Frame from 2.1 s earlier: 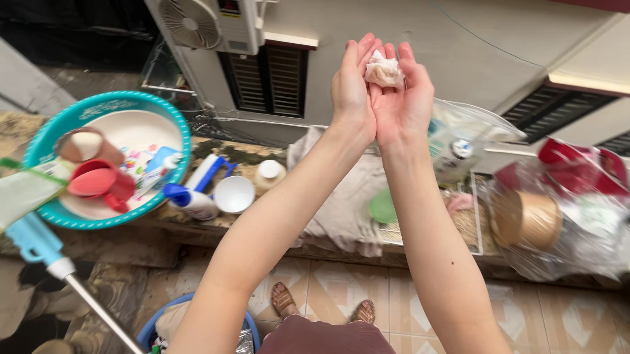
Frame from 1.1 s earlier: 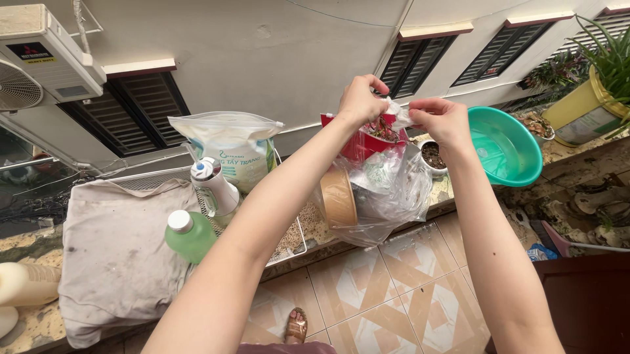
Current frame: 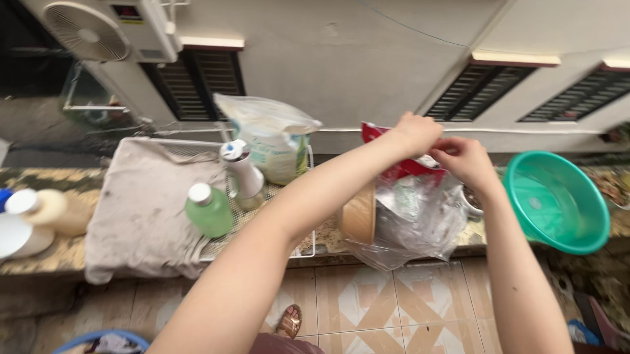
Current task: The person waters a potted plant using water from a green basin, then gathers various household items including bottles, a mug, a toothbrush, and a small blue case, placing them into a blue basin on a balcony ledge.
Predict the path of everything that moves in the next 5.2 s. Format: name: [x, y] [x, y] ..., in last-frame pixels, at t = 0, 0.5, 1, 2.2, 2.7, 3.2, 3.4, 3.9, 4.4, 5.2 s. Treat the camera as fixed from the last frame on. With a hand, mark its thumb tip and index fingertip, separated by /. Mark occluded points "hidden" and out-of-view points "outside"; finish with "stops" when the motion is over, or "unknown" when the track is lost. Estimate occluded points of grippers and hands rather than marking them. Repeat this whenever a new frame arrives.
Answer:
left hand: [428, 148]/[429, 142] [386, 84]/[379, 72] outside outside outside outside outside outside outside outside

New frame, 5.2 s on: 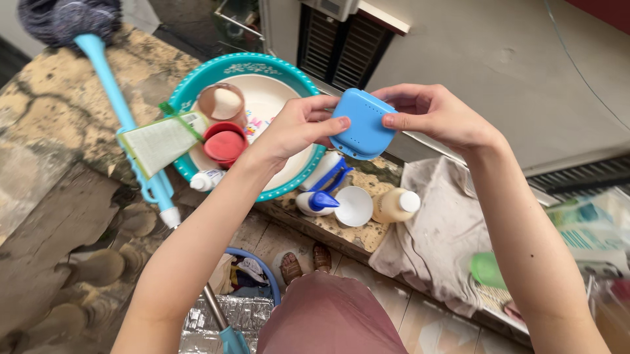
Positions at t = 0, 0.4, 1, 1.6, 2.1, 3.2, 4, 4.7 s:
small blue case: [362, 124] [465, 170] [537, 271] [522, 293] [523, 296] [523, 255] [494, 157] [418, 171]
pink cloth: [514, 313] [514, 313] [514, 313] [543, 306] [503, 300] outside [607, 85] [508, 66]
left hand: [346, 123]/[350, 104] [453, 172]/[454, 143] [533, 272]/[527, 244] [521, 298]/[508, 268] [522, 301]/[506, 272] [515, 256]/[502, 228] [488, 157]/[474, 136] [408, 178]/[395, 153]
right hand: [385, 120]/[371, 99] [512, 191]/[515, 164] outside [525, 322]/[523, 312] [501, 309]/[508, 299] outside outside [502, 69]/[515, 59]

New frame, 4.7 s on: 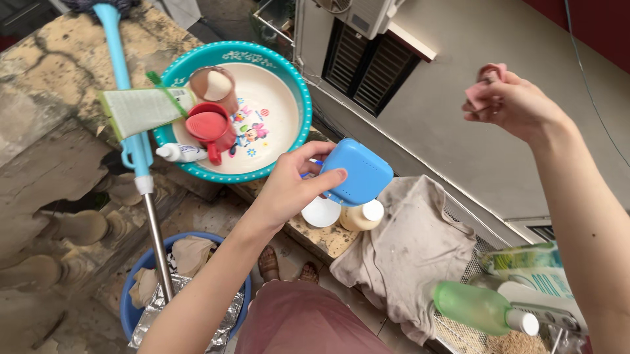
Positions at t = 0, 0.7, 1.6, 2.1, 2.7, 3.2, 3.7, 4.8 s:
small blue case: [356, 172] [257, 177] [251, 179] [251, 178] [253, 170] [251, 167] [251, 165] [229, 154]
pink cloth: [484, 88] [275, 105] [277, 108] [297, 126] [304, 150] hidden hidden [304, 158]
left hand: [343, 176]/[342, 152] [247, 188]/[240, 173] [241, 187]/[236, 175] [242, 186]/[237, 173] [246, 179]/[239, 165] [248, 175]/[237, 162] [246, 174]/[237, 161] [221, 162]/[211, 149]
right hand: [478, 90]/[493, 83] [283, 108]/[272, 105] [288, 115]/[278, 113] [298, 126]/[300, 122] [309, 148]/[303, 149] [307, 174]/[310, 171] [291, 190]/[276, 179] [308, 162]/[308, 163]

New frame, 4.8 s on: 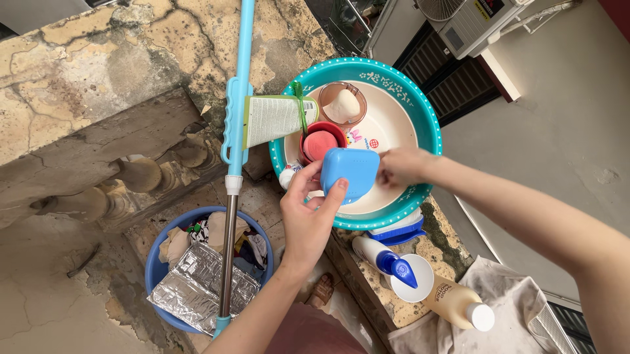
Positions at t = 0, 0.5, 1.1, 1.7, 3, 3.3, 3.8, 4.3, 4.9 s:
small blue case: [350, 174] [367, 181] [358, 181] [371, 155] outside outside outside [603, 353] [561, 320]
pink cloth: [384, 177] [384, 150] [363, 203] [501, 165] outside outside outside stops
left hand: [344, 183]/[328, 160] [362, 191]/[348, 169] [346, 192]/[331, 163] [358, 168]/[338, 132] outside outside outside outside/[596, 324] [566, 325]/[559, 294]
right hand: [388, 184]/[386, 184] [390, 163]/[380, 149] [341, 199]/[348, 205] [523, 134]/[490, 138] outside outside outside outside outside

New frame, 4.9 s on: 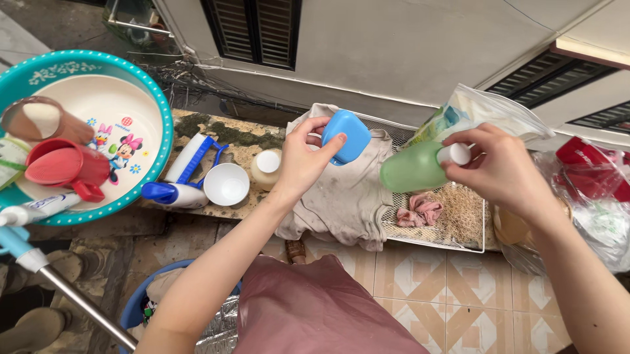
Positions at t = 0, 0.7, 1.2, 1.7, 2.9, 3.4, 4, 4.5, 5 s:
small blue case: [345, 137] [141, 155] [19, 134] outside outside outside outside stops
green bottle with white cap: [419, 167] [325, 102] [76, 80] [13, 76] outside outside outside stops
translucent brown cup with white sponge: [44, 121] [44, 121] [44, 121] [44, 121] [44, 121] [44, 121] [97, 123] [79, 118] [53, 118]
left hand: [344, 138]/[334, 120] [115, 164]/[112, 146] [3, 139]/outside outside outside outside outside stops
right hand: [448, 168]/[447, 145] [370, 72]/[370, 48] [161, 37]/[157, 14] [100, 56]/[89, 39] [89, 81]/[68, 60] [100, 95]/[93, 91] [116, 108]/[116, 107] [97, 105]/[86, 108] [157, 128]/[162, 121]

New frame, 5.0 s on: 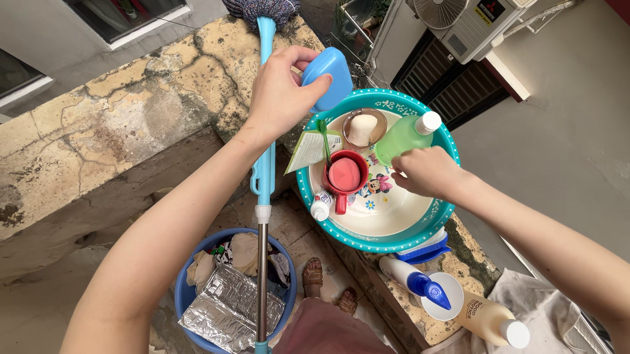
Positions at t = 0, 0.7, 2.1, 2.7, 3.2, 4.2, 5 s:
small blue case: [327, 80] [324, 79] [297, 161] [300, 148] [306, 151] [309, 140] [302, 127]
red mug with pink sponge and toothbrush: [345, 173] [345, 173] [338, 174] [340, 169] [342, 171] [342, 163] [337, 159]
pale green cosmetic tube: [313, 148] [313, 148] [312, 131] [315, 113] [322, 119] [334, 114] [327, 110]
left hand: [327, 81]/[316, 60] [325, 80]/[313, 60] [300, 154]/[296, 140] [312, 139]/[298, 118] [318, 135]/[292, 127] [322, 126]/[303, 110] [309, 114]/[290, 96]
right hand: [397, 175]/[402, 171] [396, 178]/[400, 164] [362, 185]/[350, 173] [364, 185]/[352, 165] [364, 185]/[350, 170] [361, 172]/[366, 146] [401, 175]/[395, 174]

